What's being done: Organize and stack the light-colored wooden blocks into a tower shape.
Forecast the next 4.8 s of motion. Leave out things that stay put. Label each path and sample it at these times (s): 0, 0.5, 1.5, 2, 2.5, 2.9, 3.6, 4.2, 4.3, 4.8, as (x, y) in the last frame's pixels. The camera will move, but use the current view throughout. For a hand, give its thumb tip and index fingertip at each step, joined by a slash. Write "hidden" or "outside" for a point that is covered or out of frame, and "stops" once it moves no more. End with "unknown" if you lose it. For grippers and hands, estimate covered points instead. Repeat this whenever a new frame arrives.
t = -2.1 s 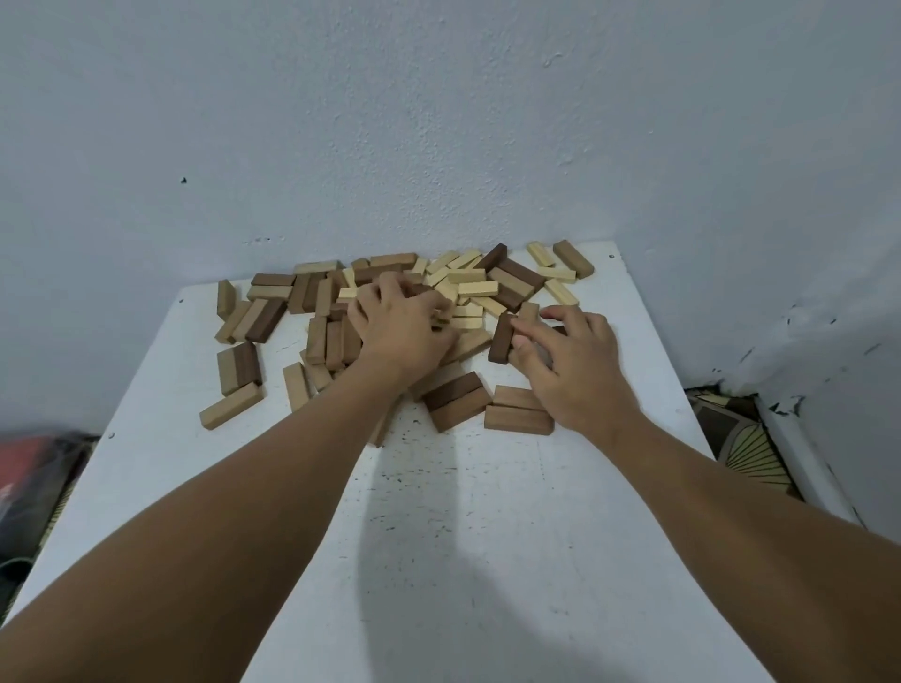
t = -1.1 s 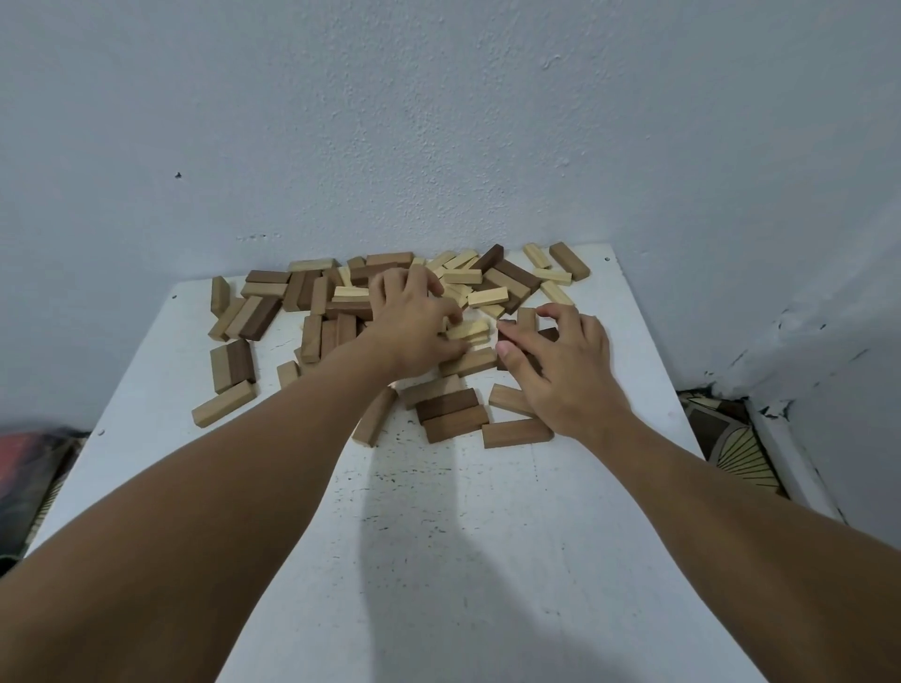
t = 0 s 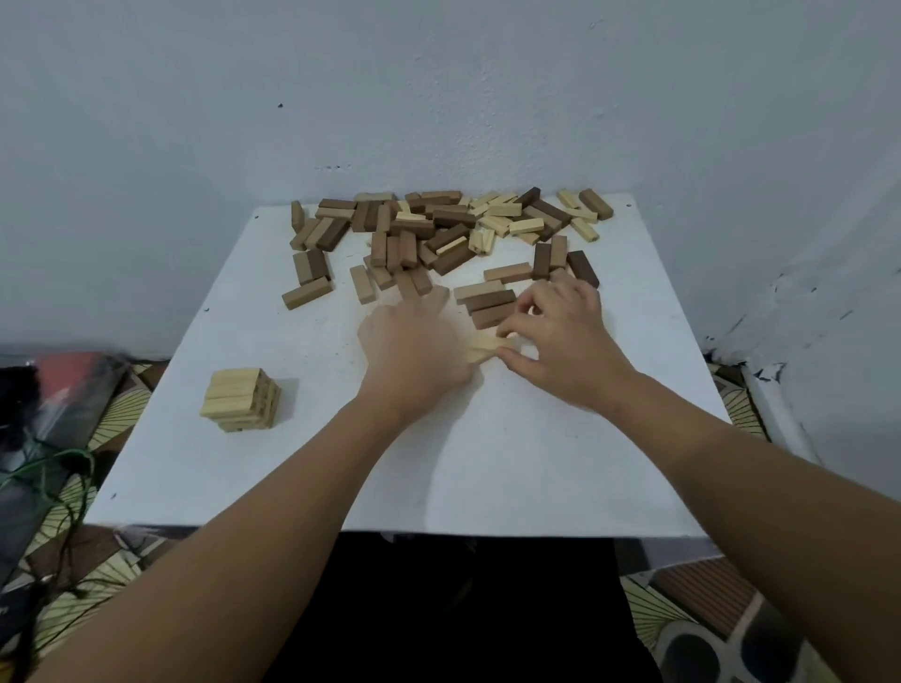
set of three light wooden blocks: (484, 346) (472, 393) (470, 396) (468, 397) (469, 395) (470, 399) (475, 398) (468, 393) stops
left hand: (476, 356)/(458, 336) (469, 417)/(444, 398) (472, 416)/(446, 383) (457, 414)/(451, 384) (458, 413)/(450, 381) (420, 353)/(420, 323) (449, 366)/(446, 336) (454, 426)/(447, 354) (459, 423)/(455, 357) (469, 415)/(464, 367)
right hand: (499, 344)/(504, 337) (509, 395)/(499, 387) (498, 390)/(492, 362) (486, 401)/(488, 361) (481, 404)/(489, 355) (522, 340)/(526, 306) (496, 357)/(505, 328) (485, 425)/(488, 359) (480, 423)/(484, 361) (473, 414)/(477, 367)

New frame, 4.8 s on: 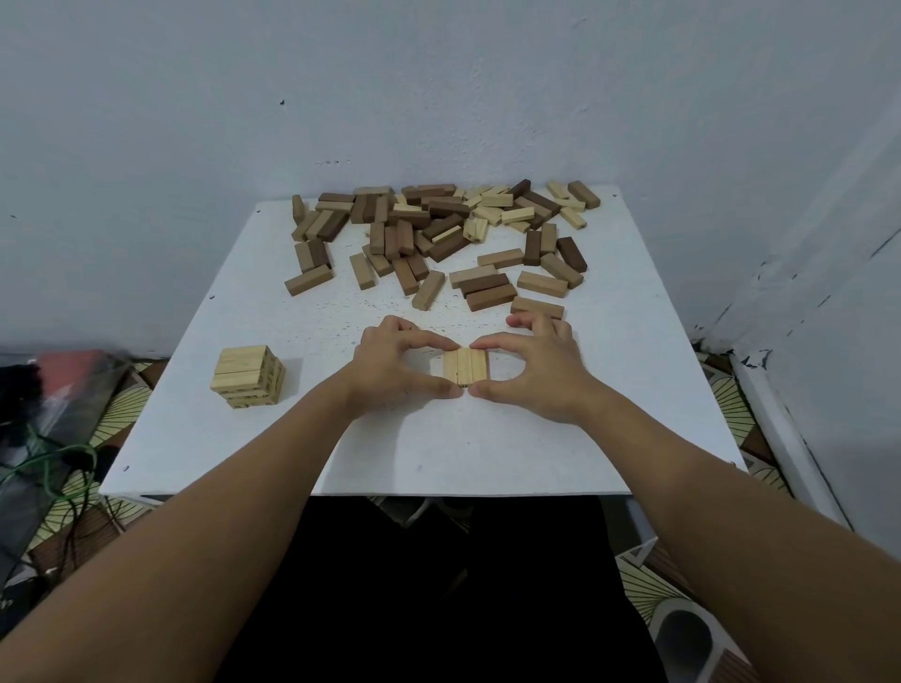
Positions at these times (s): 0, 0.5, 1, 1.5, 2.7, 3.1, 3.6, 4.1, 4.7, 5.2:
set of three light wooden blocks: (466, 366) (449, 342) (246, 333) (232, 359) stops
left hand: (465, 386)/(459, 344) (446, 363)/(448, 314) (240, 358)/(243, 305) (221, 382)/(228, 334) (218, 391)/(225, 342) (216, 390)/(225, 342) (195, 384)/(198, 295) (396, 262)/(373, 215) (445, 240)/(432, 227) (444, 247)/(443, 247)
right hand: (469, 386)/(472, 343) (451, 367)/(453, 319) (248, 361)/(252, 313) (229, 383)/(240, 337) (246, 390)/(254, 339) (245, 387)/(254, 337) (267, 332)/(284, 304) (449, 278)/(464, 258) (514, 233)/(520, 210) (482, 234)/(488, 213)

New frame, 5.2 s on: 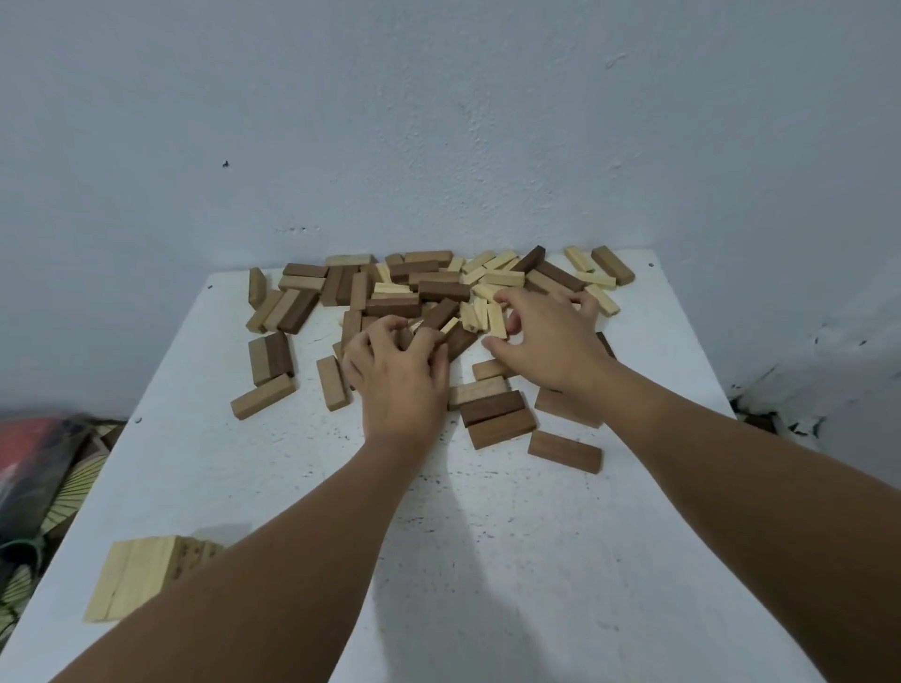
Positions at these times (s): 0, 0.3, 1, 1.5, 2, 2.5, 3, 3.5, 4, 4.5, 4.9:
set of three light wooden blocks: (486, 317) (481, 324) (493, 331) (492, 335) (497, 316) (525, 410) (504, 587) (461, 598) (464, 601) (454, 601) (454, 613)
left hand: (437, 348)/(436, 345) (456, 343)/(455, 309) (460, 352)/(456, 342) (462, 353)/(458, 335) (459, 339)/(460, 316) (461, 383)/(462, 361) (452, 629)/(431, 547) (473, 641)/(442, 581) (435, 612)/(441, 573) (450, 627)/(450, 564) (358, 569)/(361, 491)
right hand: (486, 332)/(493, 299) (474, 333)/(473, 313) (481, 340)/(499, 310) (497, 337)/(487, 316) (486, 328)/(500, 298) (511, 422)/(537, 394) (518, 568)/(533, 545) (503, 616)/(480, 561) (498, 596)/(486, 547) (500, 601)/(495, 565) (532, 547)/(518, 476)

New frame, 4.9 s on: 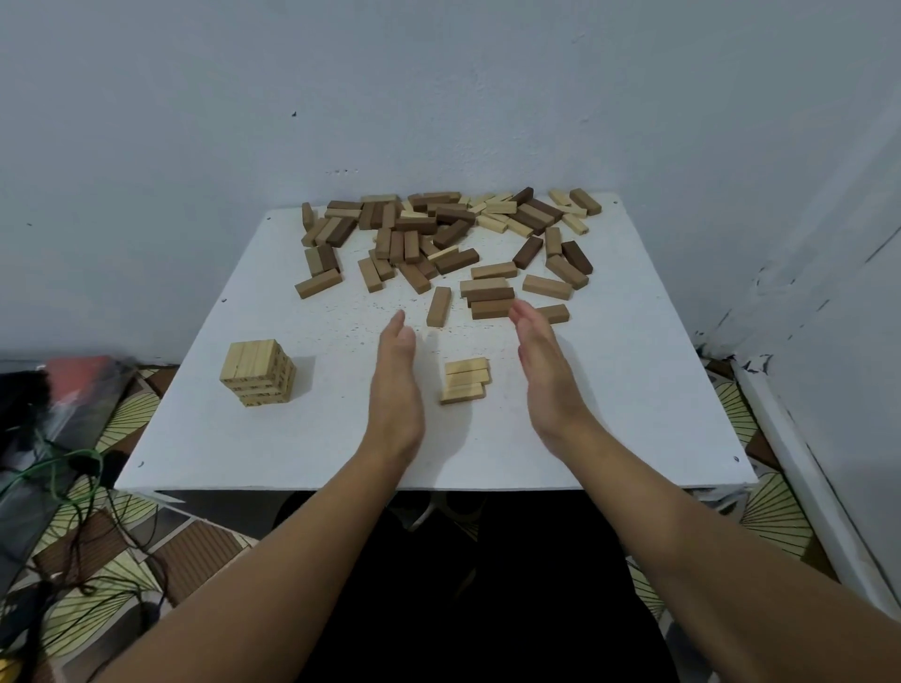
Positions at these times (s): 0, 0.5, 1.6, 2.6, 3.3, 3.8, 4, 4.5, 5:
set of three light wooden blocks: (465, 380) (469, 380) (466, 386) (465, 384) (419, 345) (233, 349) (229, 354) (240, 356) (241, 356)
left hand: (406, 329)/(403, 309) (426, 333)/(440, 308) (424, 338)/(446, 324) (456, 414)/(456, 359) (409, 362)/(414, 316) (223, 373)/(229, 329) (212, 376)/(233, 331) (231, 376)/(238, 334) (223, 383)/(231, 332)
right hand: (515, 320)/(508, 300) (496, 334)/(489, 312) (503, 337)/(499, 317) (483, 409)/(484, 356) (438, 377)/(436, 327) (252, 373)/(259, 326) (253, 374)/(256, 332) (262, 376)/(264, 334) (262, 375)/(264, 335)

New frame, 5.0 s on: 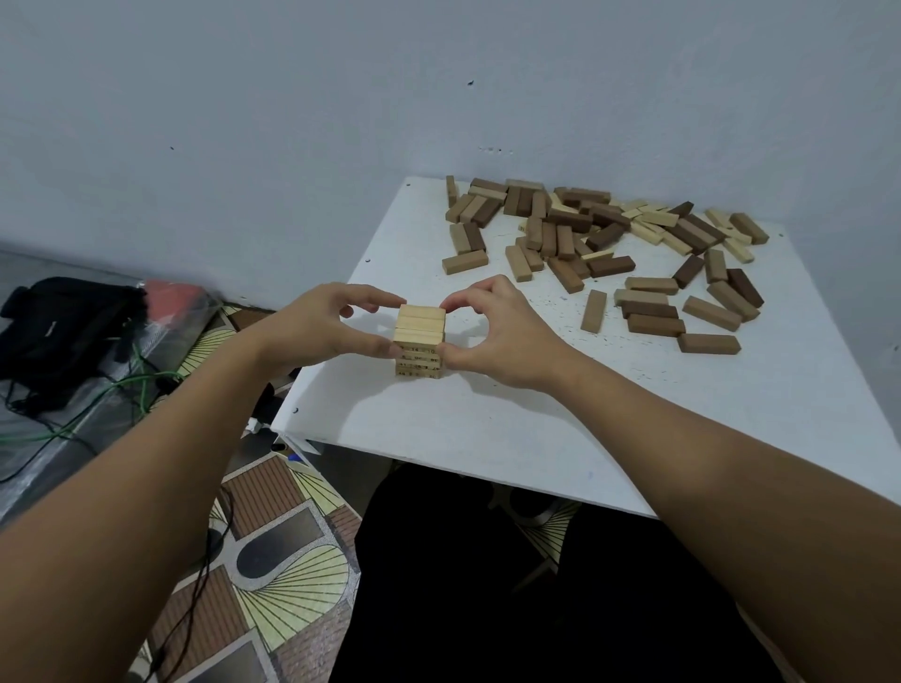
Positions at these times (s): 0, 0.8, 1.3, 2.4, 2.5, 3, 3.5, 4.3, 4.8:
left hand: (399, 349)/(406, 298) (383, 314)/(386, 285) (378, 286)/(410, 300) (387, 299)/(401, 286) (390, 322)/(405, 292) (408, 350)/(415, 304) (382, 284)/(402, 279) (408, 352)/(408, 303) (360, 274)/(399, 293)
right hand: (436, 349)/(438, 308) (464, 310)/(458, 292) (466, 304)/(446, 306) (427, 314)/(444, 281) (425, 336)/(441, 287) (429, 354)/(430, 303) (445, 312)/(446, 282) (431, 352)/(433, 303) (447, 302)/(446, 296)

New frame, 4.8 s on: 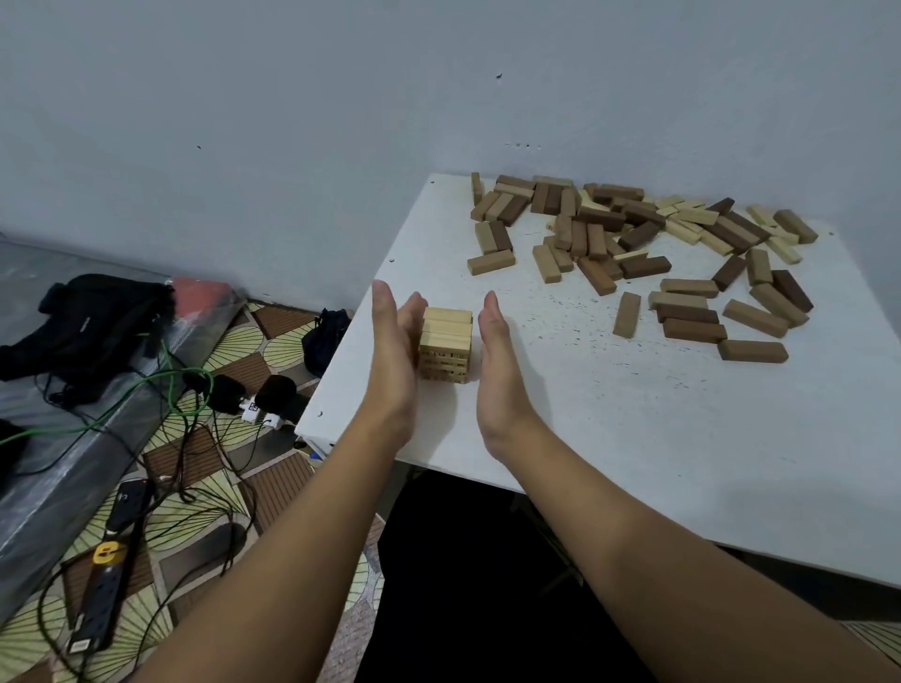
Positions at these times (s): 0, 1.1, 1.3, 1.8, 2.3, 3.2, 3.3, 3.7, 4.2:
left hand: (388, 278)/(425, 296) (403, 294)/(435, 291) (399, 296)/(436, 290) (365, 294)/(409, 293) (509, 233)/(496, 205) (633, 276)/(629, 273) (633, 276)/(625, 267) (652, 275)/(641, 267) (634, 256)/(633, 261)
right hand: (476, 307)/(472, 299) (468, 308)/(460, 302) (480, 311)/(469, 305) (494, 317)/(481, 294) (610, 304)/(604, 285) (695, 300)/(691, 275) (713, 286)/(704, 268) (759, 269)/(757, 272) (802, 261)/(782, 262)

